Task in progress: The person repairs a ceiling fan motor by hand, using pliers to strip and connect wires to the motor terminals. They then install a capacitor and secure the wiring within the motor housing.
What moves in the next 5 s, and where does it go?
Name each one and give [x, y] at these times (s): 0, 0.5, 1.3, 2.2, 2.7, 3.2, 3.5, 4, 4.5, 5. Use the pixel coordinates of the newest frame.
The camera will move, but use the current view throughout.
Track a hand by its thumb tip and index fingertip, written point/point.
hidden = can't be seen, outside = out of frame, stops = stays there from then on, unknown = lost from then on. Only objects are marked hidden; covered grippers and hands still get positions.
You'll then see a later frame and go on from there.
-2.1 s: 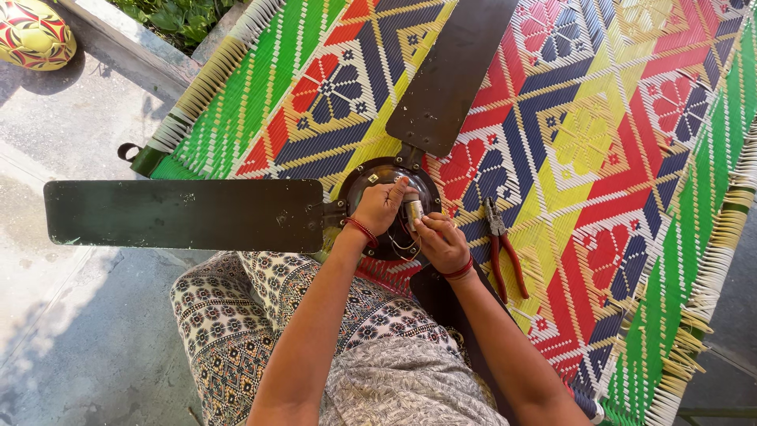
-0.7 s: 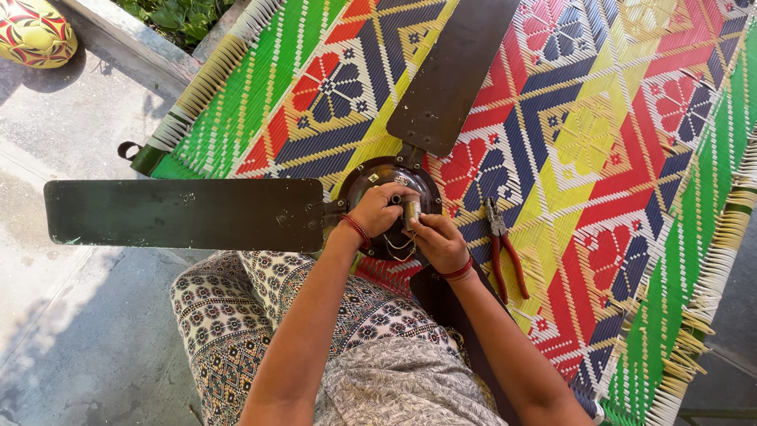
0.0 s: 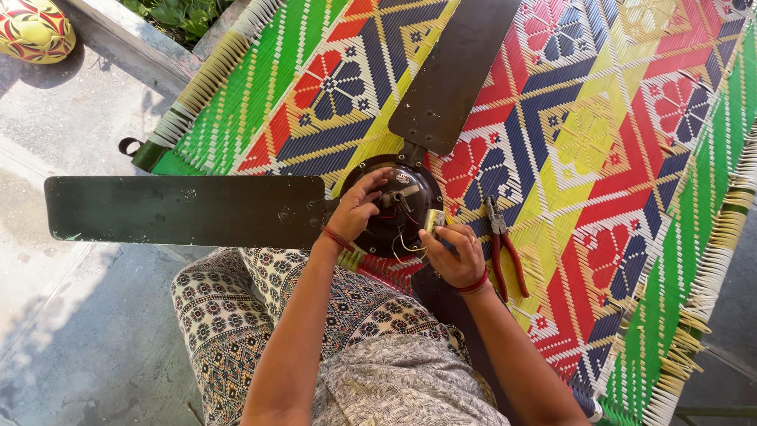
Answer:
silver cylindrical capacitor with wires: [434, 222] [403, 185] [407, 180] [432, 216] [421, 218] [420, 215] [419, 219] [423, 218] [419, 220] [422, 206]
left hand: [372, 211]/[389, 171] [390, 236]/[380, 194] [400, 224]/[385, 198] [410, 209]/[397, 178] [411, 218]/[405, 192] [411, 220]/[406, 189] [410, 217]/[409, 190] [409, 218]/[415, 195] [406, 217]/[413, 192] [413, 222]/[416, 190]
right hand: [426, 236]/[422, 231] [391, 206]/[373, 192] [397, 191]/[386, 169] [447, 224]/[444, 217] [431, 226]/[427, 208] [425, 230]/[428, 208] [417, 232]/[424, 212] [421, 232]/[428, 209] [420, 234]/[424, 211] [429, 215]/[430, 206]

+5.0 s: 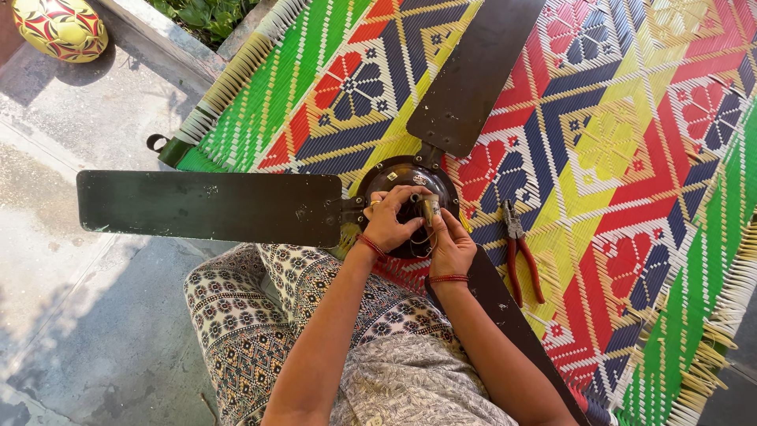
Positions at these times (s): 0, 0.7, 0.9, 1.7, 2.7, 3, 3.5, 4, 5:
right hand: [439, 217]/[440, 208] [438, 211]/[438, 209] [435, 203]/[433, 204] [430, 219]/[433, 219] [420, 230]/[429, 194] [424, 230]/[431, 193] [436, 228]/[432, 188] [429, 227]/[434, 191] [430, 226]/[431, 191]

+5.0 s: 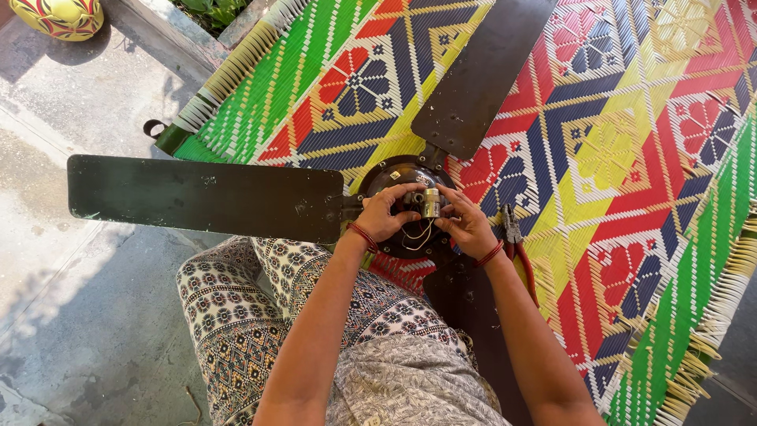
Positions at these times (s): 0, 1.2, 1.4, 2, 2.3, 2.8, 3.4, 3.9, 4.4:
silver cylindrical capacitor with wires: [431, 202] [430, 206] [428, 204] [429, 193] [428, 205] [430, 205] [461, 194] stops
left hand: [419, 220]/[422, 188] [409, 213]/[423, 182] [410, 213]/[423, 188] [409, 214]/[423, 180] [407, 213]/[423, 189] [410, 213]/[426, 186] [400, 193]/[401, 172] [466, 204]/[480, 172] [504, 249]/[543, 208]
right hand: [436, 223]/[439, 188] [432, 229]/[435, 195] [433, 221]/[438, 191] [430, 230]/[435, 184] [426, 238]/[432, 195] [418, 224]/[439, 190] [481, 236]/[519, 203] [606, 317]/[610, 317] [538, 377]/[564, 349]

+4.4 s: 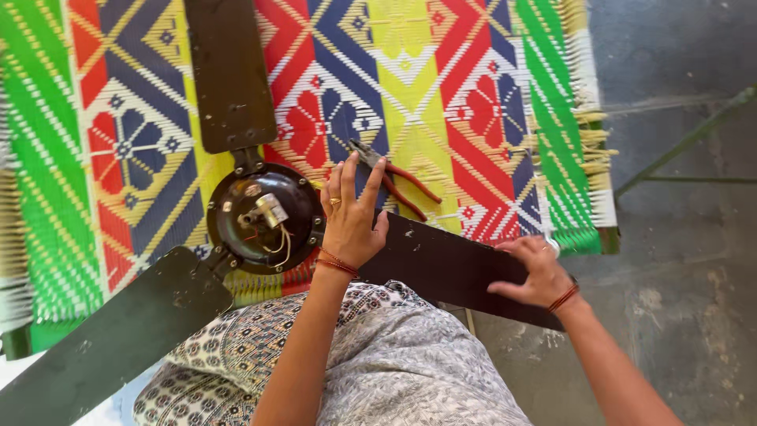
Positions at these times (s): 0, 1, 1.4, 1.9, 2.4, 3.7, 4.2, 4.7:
left hand: [382, 213]/[381, 160] [285, 235]/[267, 212] [281, 210]/[280, 203] [275, 201]/[276, 194] [281, 195]/[281, 184] [279, 224]/[280, 223] [301, 222]/[301, 215] [305, 220]/[309, 213]
right hand: [495, 288]/[504, 249] [341, 218]/[332, 190] [298, 212]/[284, 200] [306, 213]/[293, 196] [299, 195]/[292, 185] [330, 223]/[331, 215] [315, 224]/[320, 219] [322, 228]/[314, 222]

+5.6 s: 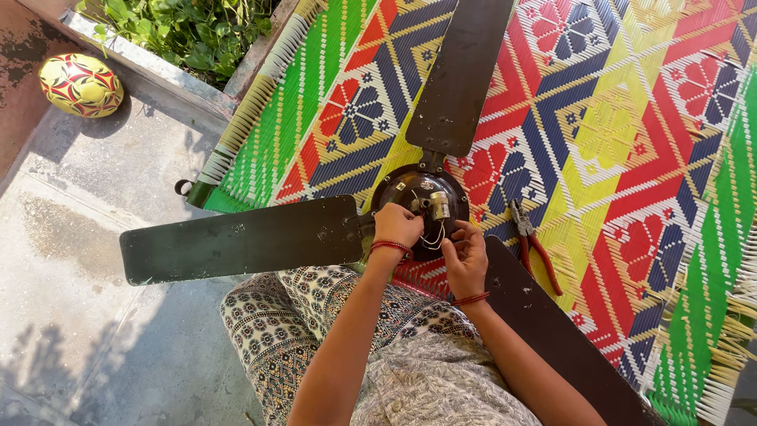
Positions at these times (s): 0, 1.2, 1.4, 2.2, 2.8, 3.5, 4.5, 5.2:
left hand: [419, 219]/[416, 226] [425, 216]/[423, 208] [428, 211]/[425, 205] [425, 216]/[425, 207] [422, 222]/[424, 214] [418, 220]/[422, 212] [426, 216]/[432, 212] [422, 210]/[425, 203]
right hand: [446, 240]/[453, 226] [439, 217]/[429, 207] [435, 216]/[426, 208] [432, 217]/[433, 197] [427, 214]/[430, 197] [423, 211]/[429, 195] [426, 218]/[427, 199] [423, 215]/[429, 202]

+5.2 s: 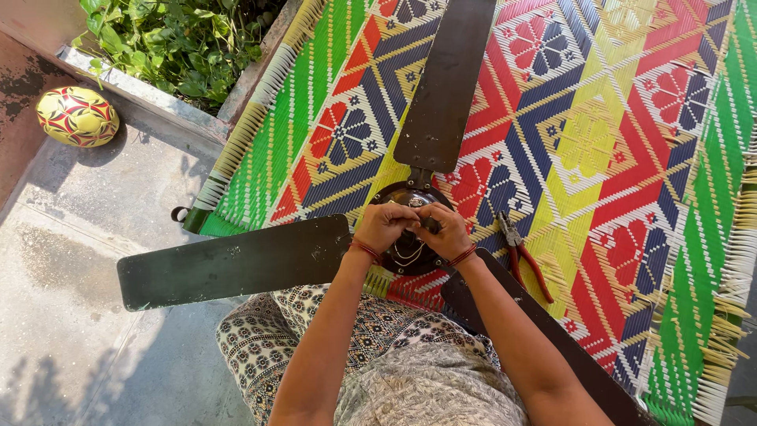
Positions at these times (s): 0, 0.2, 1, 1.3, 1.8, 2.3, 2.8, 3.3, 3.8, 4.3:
silver cylindrical capacitor with wires: [431, 225] [428, 228] [425, 237] [417, 244] stops
left hand: [412, 223]/[415, 216] [414, 219]/[418, 212] [414, 217]/[417, 209] [415, 213]/[417, 206] [414, 216]/[418, 210] [415, 215]/[418, 203] [417, 210]/[416, 205] [409, 219]/[417, 207] [398, 224]/[399, 222] [414, 230]/[413, 215]
right hand: [413, 228]/[418, 216] [407, 232]/[420, 221] [420, 237]/[426, 214] [431, 225]/[430, 214] [428, 226]/[431, 219] [427, 231]/[429, 224] [428, 219]/[430, 214] [426, 234]/[428, 226] [424, 247]/[425, 239] [432, 239]/[436, 235]

